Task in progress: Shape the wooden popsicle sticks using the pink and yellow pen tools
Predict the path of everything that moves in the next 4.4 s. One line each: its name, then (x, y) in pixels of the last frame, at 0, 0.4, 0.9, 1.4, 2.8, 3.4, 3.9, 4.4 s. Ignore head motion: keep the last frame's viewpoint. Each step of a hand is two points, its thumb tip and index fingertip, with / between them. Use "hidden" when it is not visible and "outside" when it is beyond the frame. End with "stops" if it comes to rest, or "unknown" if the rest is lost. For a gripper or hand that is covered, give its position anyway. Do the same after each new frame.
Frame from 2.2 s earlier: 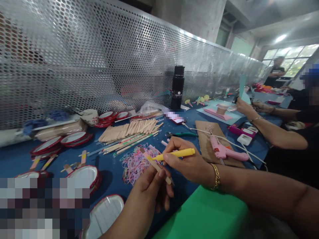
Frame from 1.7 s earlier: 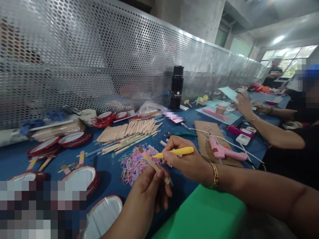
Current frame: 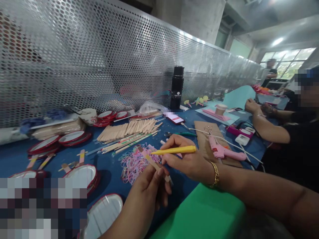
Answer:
left hand: (168, 164)/(168, 177) (170, 164)/(169, 178) (172, 164)/(169, 179) (172, 165)/(169, 178) (171, 165)/(168, 178) (170, 166)/(169, 178) (175, 166)/(170, 181) (172, 166)/(170, 179)
right hand: (163, 158)/(164, 154) (164, 156)/(163, 154) (162, 154)/(165, 157) (162, 152)/(166, 157) (162, 152)/(167, 158) stops

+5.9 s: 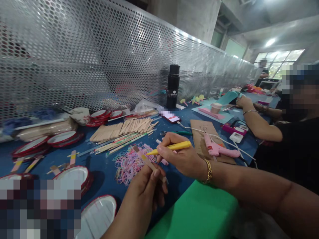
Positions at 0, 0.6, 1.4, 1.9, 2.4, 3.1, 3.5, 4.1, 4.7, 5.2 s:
yellow marker pen: (169, 148) (168, 150) (167, 152) (169, 149) (170, 147) (167, 148) (166, 150) (165, 153) (166, 153) (169, 152)
right hand: (156, 151)/(162, 156) (156, 153)/(163, 157) (156, 153)/(162, 158) (156, 152)/(163, 157) (158, 148)/(159, 149) (157, 151)/(159, 152) (157, 152)/(156, 154) (158, 157)/(161, 156) (158, 157)/(162, 157) (160, 151)/(164, 155)

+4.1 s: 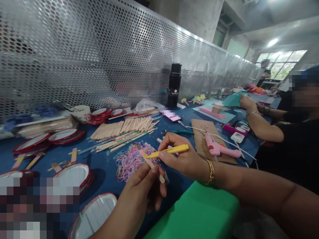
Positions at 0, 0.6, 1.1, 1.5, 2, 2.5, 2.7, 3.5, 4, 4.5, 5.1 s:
right hand: (159, 155)/(163, 155) (159, 155)/(163, 156) (162, 150)/(166, 154) (160, 152)/(167, 157) (160, 152)/(167, 156) (159, 154)/(165, 158) (159, 151)/(166, 156) stops

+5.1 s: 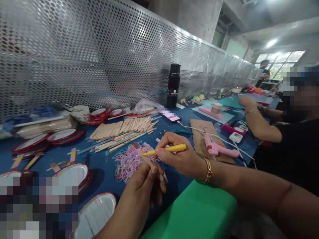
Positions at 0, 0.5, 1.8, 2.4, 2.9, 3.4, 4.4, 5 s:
wooden popsicle stick with colored bands: (149, 161) (148, 161) (131, 159) (140, 160) (132, 160) stops
yellow marker pen: (165, 151) (167, 150) (195, 178) (190, 181) (189, 176) (193, 183) (185, 160) (173, 155)
clear cap of yellow marker: (166, 179) (166, 178) (166, 176) (167, 175) (166, 169) (167, 170) (168, 150) (164, 146)
left hand: (161, 164)/(162, 176) (161, 163)/(162, 175) (153, 158)/(151, 165) (159, 161)/(161, 170) (149, 160)/(151, 166) (148, 162)/(151, 169) (149, 160)/(152, 166) (149, 159)/(151, 167)
right hand: (157, 150)/(163, 154) (158, 149)/(165, 156) (195, 183)/(189, 183) (189, 187)/(184, 185) (188, 182)/(181, 179) (191, 192)/(172, 183) (183, 164)/(170, 155) (167, 163)/(165, 152)

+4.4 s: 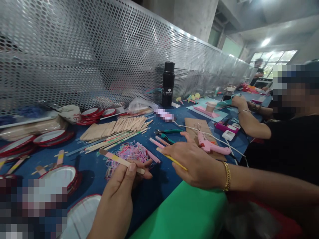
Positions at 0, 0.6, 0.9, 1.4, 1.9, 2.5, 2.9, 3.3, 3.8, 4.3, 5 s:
wooden popsicle stick with colored bands: (122, 162) (120, 162) (120, 163) (116, 162) (113, 158) (130, 161) (136, 160) (121, 162) (123, 161) (127, 164) (132, 161)
yellow marker pen: (173, 160) (164, 155) (164, 156) (165, 159) stops
pink marker pen: (150, 154) (150, 154) (149, 152) (148, 131) (146, 143) (156, 145) (157, 145) (163, 125) (157, 126) (149, 126) (155, 147)
clear cap of pink marker: (139, 145) (139, 145) (137, 146) (133, 137) (134, 161) (143, 164) (148, 164) (137, 161) (145, 138) stops
left hand: (139, 161)/(142, 167) (138, 160)/(141, 167) (140, 161)/(141, 168) (135, 160)/(139, 169) (143, 163)/(132, 159) (146, 162)/(146, 175) (150, 164)/(150, 177) (140, 163)/(144, 175) (137, 159)/(140, 163) (137, 162)/(146, 169) (150, 161)/(150, 178)
right hand: (174, 164)/(161, 155) (158, 164)/(158, 152) (154, 157)/(159, 154) (158, 127)/(158, 129) (155, 126)/(159, 131) (151, 133)/(150, 152) (165, 117)/(164, 135) (156, 128)/(152, 123) (147, 142)/(148, 130) (146, 135)/(142, 128) (152, 146)/(143, 149)

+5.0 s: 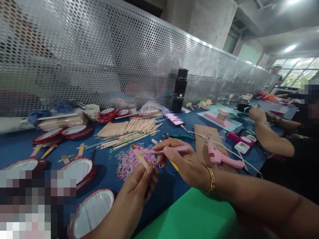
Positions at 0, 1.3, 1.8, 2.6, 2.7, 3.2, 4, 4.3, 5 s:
pink marker pen: (169, 151) (167, 154) stops
right hand: (163, 149)/(154, 151) (160, 156)/(162, 158) (159, 158)/(159, 160) (161, 155)/(161, 158) stops

